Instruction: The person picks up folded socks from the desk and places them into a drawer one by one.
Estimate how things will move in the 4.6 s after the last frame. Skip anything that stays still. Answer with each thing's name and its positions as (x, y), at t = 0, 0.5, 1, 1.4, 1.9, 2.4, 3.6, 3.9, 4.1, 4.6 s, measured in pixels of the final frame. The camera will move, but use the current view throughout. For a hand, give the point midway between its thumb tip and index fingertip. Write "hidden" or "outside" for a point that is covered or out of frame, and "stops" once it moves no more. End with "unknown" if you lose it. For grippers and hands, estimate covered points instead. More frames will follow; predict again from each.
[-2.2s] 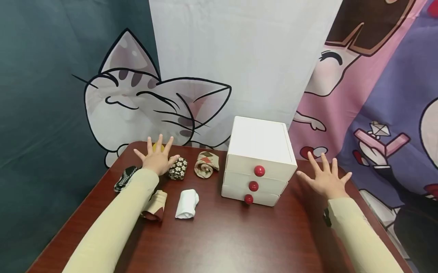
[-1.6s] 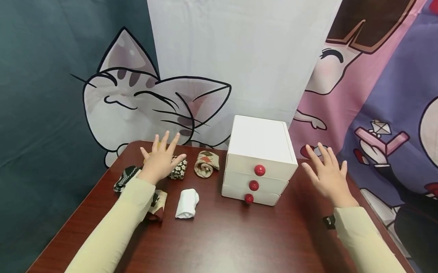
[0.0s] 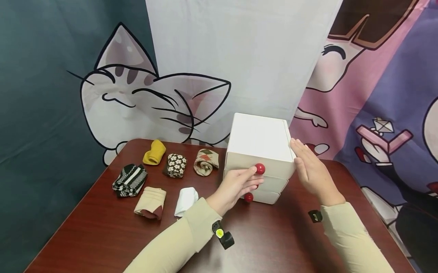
white drawer with red knob: (260, 166) (261, 167) (262, 173) (262, 179) (263, 185) stops
left hand: (259, 171) (260, 171) (261, 183) (262, 197) (263, 212) (261, 218) (186, 187) (184, 190) (185, 192) (189, 193)

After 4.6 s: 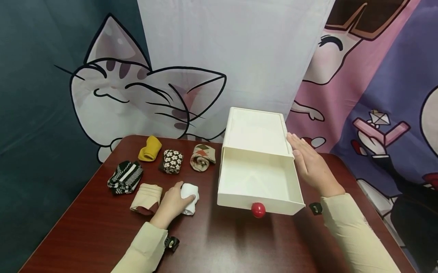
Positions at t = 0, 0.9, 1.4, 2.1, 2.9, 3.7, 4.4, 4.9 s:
white folded sock: (190, 198) (192, 194) (194, 179) (211, 154) (252, 156) (270, 177) (278, 184) (278, 184)
left hand: (186, 190) (190, 185) (191, 169) (207, 141) (249, 144) (267, 165) (268, 174) (259, 154)

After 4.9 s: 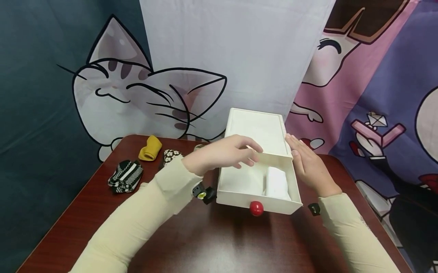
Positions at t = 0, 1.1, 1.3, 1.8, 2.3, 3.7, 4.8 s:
beige and maroon folded sock: (144, 186) (144, 186) (144, 186) (144, 186) (153, 198) (162, 189) (187, 170)
left hand: (258, 153) (163, 163) (154, 168) (145, 180) (148, 194) (161, 188) (182, 165)

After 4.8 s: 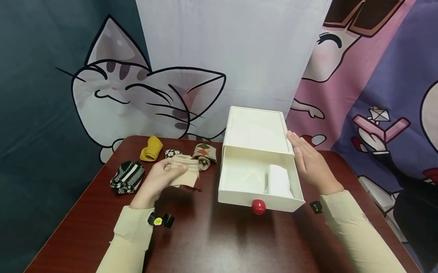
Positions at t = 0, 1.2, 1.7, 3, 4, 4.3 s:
beige and maroon folded sock: (184, 171) (231, 153) (245, 163) (251, 173) (240, 172) (240, 172)
left hand: (183, 164) (227, 141) (241, 150) (245, 161) (234, 166) (241, 191)

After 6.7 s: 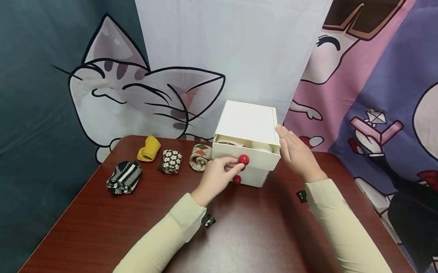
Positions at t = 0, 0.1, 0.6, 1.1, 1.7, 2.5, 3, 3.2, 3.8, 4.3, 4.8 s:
white drawer with red knob: (248, 171) (244, 166) (244, 166) (244, 166) (244, 166) (244, 166) (243, 164) (243, 165) (242, 172) (242, 177) (241, 180)
left hand: (241, 164) (241, 162) (243, 155) (243, 154) (234, 157) (236, 169) (241, 166) (241, 168) (240, 182) (239, 195) (239, 203)

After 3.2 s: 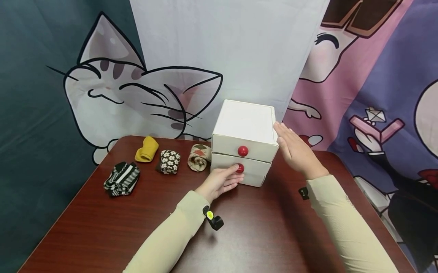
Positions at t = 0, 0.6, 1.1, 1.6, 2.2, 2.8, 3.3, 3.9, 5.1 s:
white drawer with red knob: (241, 165) (240, 172) (240, 178) stops
left hand: (240, 168) (238, 182) (238, 195) (238, 203) (234, 210) (214, 187) (190, 150) (192, 150) (198, 158)

